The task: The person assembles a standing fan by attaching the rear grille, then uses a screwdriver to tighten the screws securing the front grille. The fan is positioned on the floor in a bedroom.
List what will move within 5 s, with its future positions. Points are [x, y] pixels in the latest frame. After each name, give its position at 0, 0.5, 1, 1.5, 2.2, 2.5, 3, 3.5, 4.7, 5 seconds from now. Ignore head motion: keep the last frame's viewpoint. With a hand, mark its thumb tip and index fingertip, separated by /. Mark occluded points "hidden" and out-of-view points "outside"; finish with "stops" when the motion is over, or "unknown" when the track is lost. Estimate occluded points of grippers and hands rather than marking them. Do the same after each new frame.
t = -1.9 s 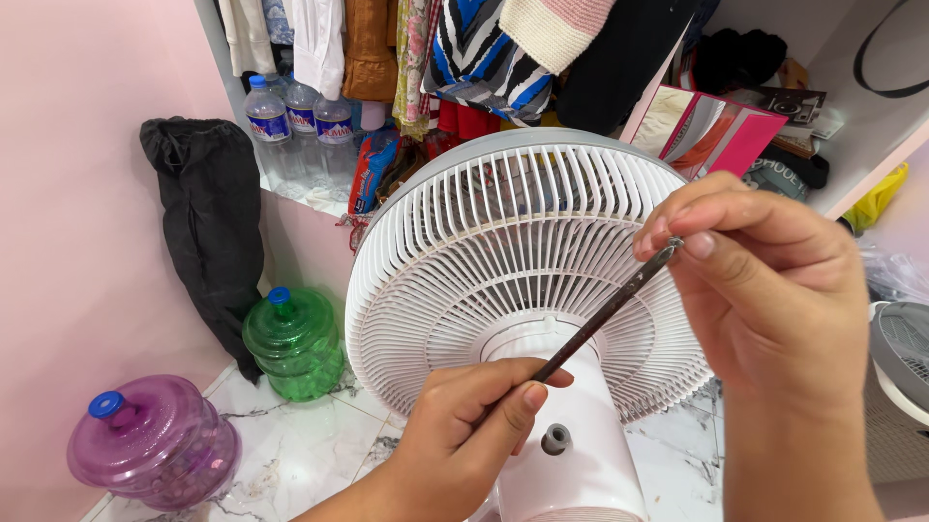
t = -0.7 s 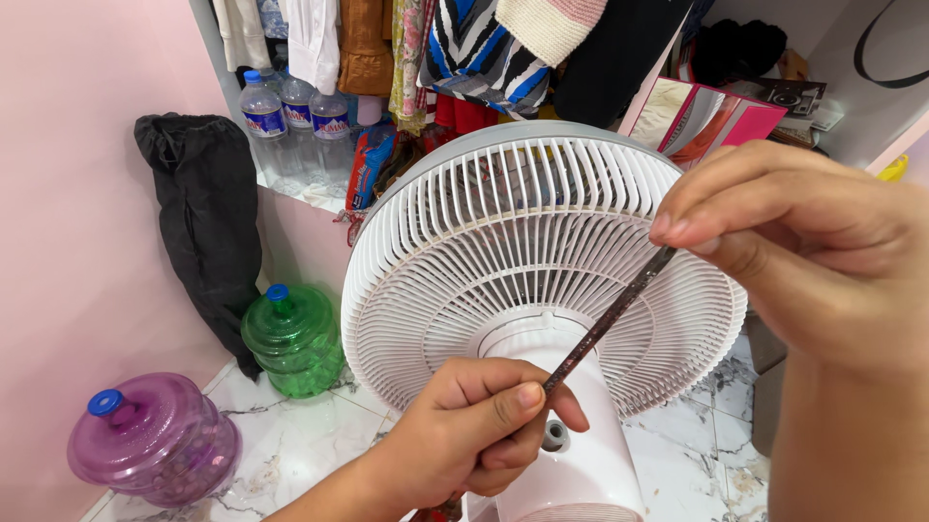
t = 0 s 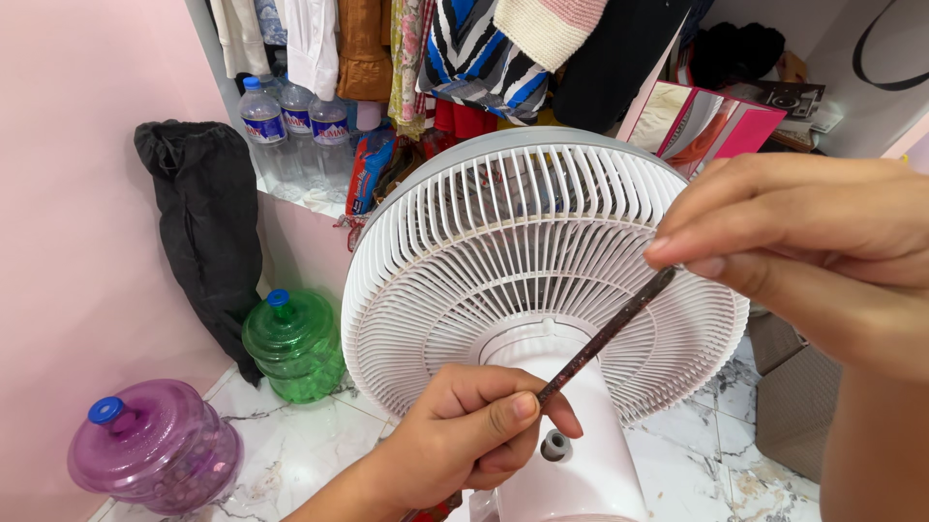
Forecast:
red-handled long screwdriver: [546, 394] [539, 389] [541, 386] [541, 382] [543, 352] [537, 348] [533, 343] [520, 350] [503, 340] [507, 306]
small metal screw: hidden hidden [679, 248] [667, 239] [654, 229] [640, 221] [628, 216] [604, 230] [582, 201] [593, 107]
left hand: [525, 400]/[568, 427] [522, 393]/[564, 417] [524, 391]/[564, 414] [521, 386]/[560, 409] [530, 357]/[565, 377] [524, 354]/[558, 371] [520, 352]/[553, 367] [510, 355]/[540, 373] [500, 344]/[530, 355] [494, 320]/[530, 332]
right hand: [705, 253]/[666, 248] [689, 256]/[667, 248] [689, 260]/[672, 253] [671, 267]/[653, 247] [667, 242]/[651, 225] [650, 239]/[635, 224] [638, 235]/[619, 220] [611, 249]/[594, 228] [618, 280]/[552, 260] [535, 379]/[510, 348]

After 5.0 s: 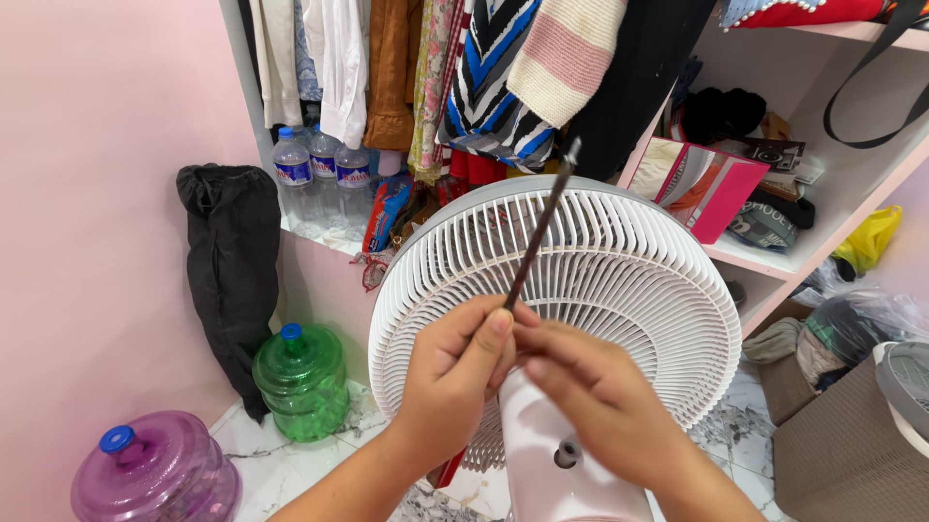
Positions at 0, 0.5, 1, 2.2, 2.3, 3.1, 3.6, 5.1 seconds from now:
red-handled long screwdriver: [509, 307] [524, 249] [573, 202] [640, 365] [636, 363] [647, 388] [645, 382] [638, 372]
small metal screw: [575, 146] [579, 36] outside [586, 154] [578, 160] [578, 183] [564, 169] hidden
left hand: [499, 318]/[529, 330] [517, 265]/[553, 270] [567, 216]/[605, 214] [608, 280]/[617, 284] [609, 281]/[607, 306] [512, 184]/[516, 170] [540, 168]/[547, 159] [524, 171]/[541, 166]
right hand: [534, 371]/[512, 347] [503, 392]/[485, 380] [558, 343]/[538, 338] [667, 424]/[647, 417] [666, 434]/[648, 426] [674, 462]/[665, 432] [670, 470]/[670, 437] [689, 465]/[669, 435]

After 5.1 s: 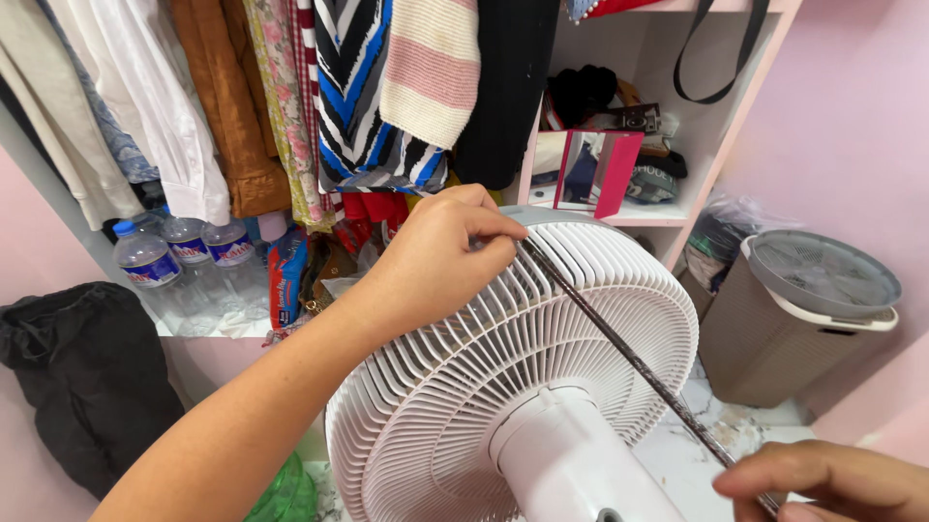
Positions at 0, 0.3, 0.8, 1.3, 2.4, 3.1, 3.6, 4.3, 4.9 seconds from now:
red-handled long screwdriver: [682, 413] [679, 413] [686, 410] [675, 409] [662, 433] [661, 417] [682, 417] [693, 430] [703, 427]
left hand: [509, 247]/[524, 232] [503, 247]/[517, 234] [501, 243]/[516, 240] [495, 244]/[511, 237] [487, 235]/[498, 234] [500, 250]/[502, 247] [487, 243]/[489, 237] [487, 251]/[493, 247] [489, 261]/[501, 251]
right hand: [785, 510]/[745, 477] [776, 500]/[734, 505] [805, 488]/[753, 500] [780, 471]/[736, 481] [713, 464]/[665, 471] [709, 444]/[668, 455] [753, 456]/[712, 470] [770, 467]/[732, 490] [777, 451]/[741, 473]

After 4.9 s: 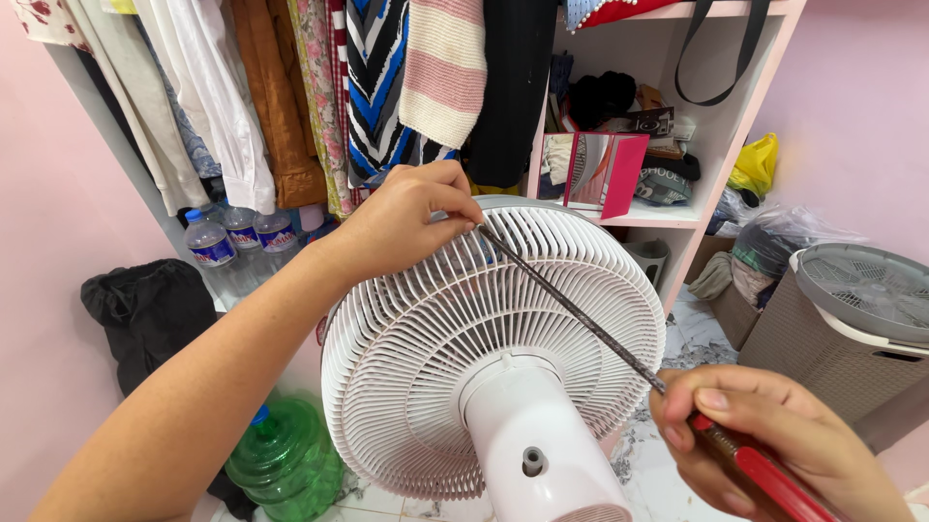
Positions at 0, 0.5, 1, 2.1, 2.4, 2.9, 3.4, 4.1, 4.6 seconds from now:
red-handled long screwdriver: [649, 377] [637, 375] [630, 372] [614, 379] [614, 380] [572, 376] [565, 375] [588, 393] [593, 395]
left hand: [471, 228]/[482, 220] [481, 218]/[486, 219] [496, 211]/[468, 234] [484, 211]/[482, 217] [490, 212]/[471, 221] [485, 213]/[464, 226] [477, 205]/[471, 226] [478, 228]/[471, 232] [459, 216]/[450, 223]
right hand: [709, 397]/[678, 418] [695, 395]/[654, 409] [685, 390]/[642, 405] [667, 396]/[637, 411] [665, 395]/[635, 409] [613, 402]/[578, 407] [606, 393]/[557, 406] [633, 419]/[601, 425] [645, 428]/[614, 437]

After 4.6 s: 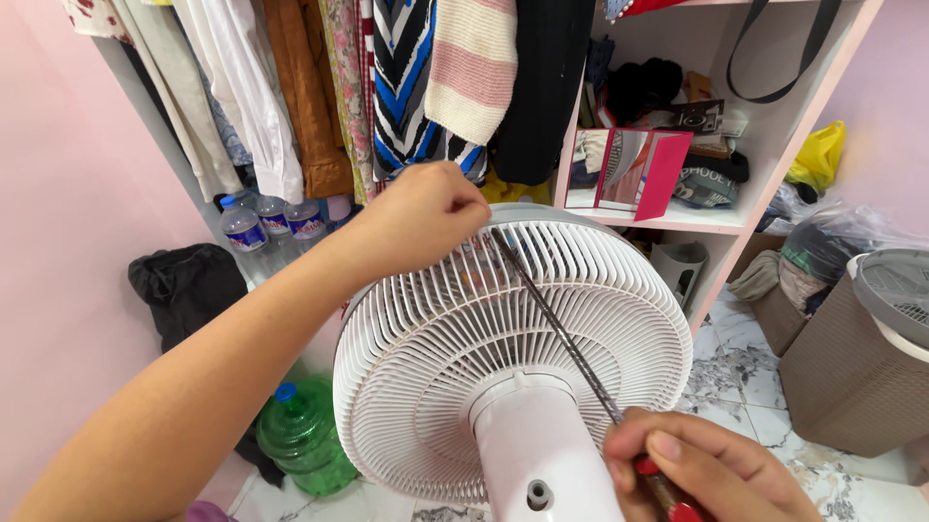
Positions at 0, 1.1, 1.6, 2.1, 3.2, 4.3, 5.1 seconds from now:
red-handled long screwdriver: [608, 405] [738, 422] [663, 456] [682, 390] [649, 450] [676, 431] [701, 449]
white standing fan: [523, 400] [523, 400] [523, 400] [529, 415] [661, 458] [588, 439] [627, 454]
gray front fan grille: [515, 213] [515, 213] [526, 249] [535, 277] [747, 309] [589, 288] [615, 317]
left hand: [476, 215]/[467, 222] [290, 375]/[306, 362] [310, 460]/[329, 435] [429, 504]/[393, 425] [699, 485]/[679, 451] [716, 394]/[668, 427] [718, 414]/[675, 437]
right hand: [662, 443]/[629, 449] [775, 476]/[757, 415] [674, 481]/[671, 433] [692, 448]/[680, 398] [775, 514]/[744, 486] [622, 304]/[566, 321] [652, 321]/[585, 322]

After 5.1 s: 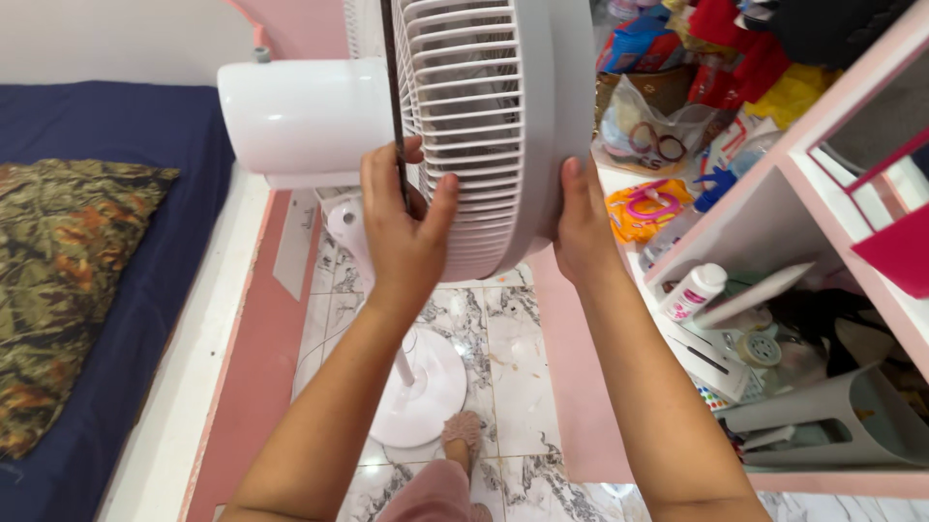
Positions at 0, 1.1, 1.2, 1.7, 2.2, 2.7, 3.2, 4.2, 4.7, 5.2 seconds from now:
red-handled long screwdriver: [399, 145] [289, 132] [283, 134] [292, 149] [292, 149] [293, 148] [291, 153] [371, 84] [392, 71] [472, 69]
white standing fan: [399, 128] [327, 72] [315, 73] [313, 69] [311, 75] [313, 71] [318, 69] [302, 58] [307, 63] [283, 65]
gray front fan grille: [559, 123] [469, 61] [453, 69] [458, 66] [454, 64] [462, 59] [469, 61] [446, 56] [456, 61] [495, 78]
left hand: [452, 180]/[416, 146] [332, 159]/[313, 168] [328, 160]/[310, 169] [333, 173]/[313, 180] [329, 169]/[312, 180] [331, 170]/[315, 179] [331, 171]/[314, 183] [367, 133]/[350, 121] [417, 114]/[386, 96] [495, 115]/[469, 104]
right hand: [580, 165]/[562, 134] [449, 197]/[479, 165] [450, 189]/[475, 165] [465, 91]/[491, 55] [449, 101]/[482, 47] [466, 59]/[474, 36] [498, 27]/[498, 19] [502, 2]/[500, 18] outside/[504, 6] [587, 19]/[586, 41]

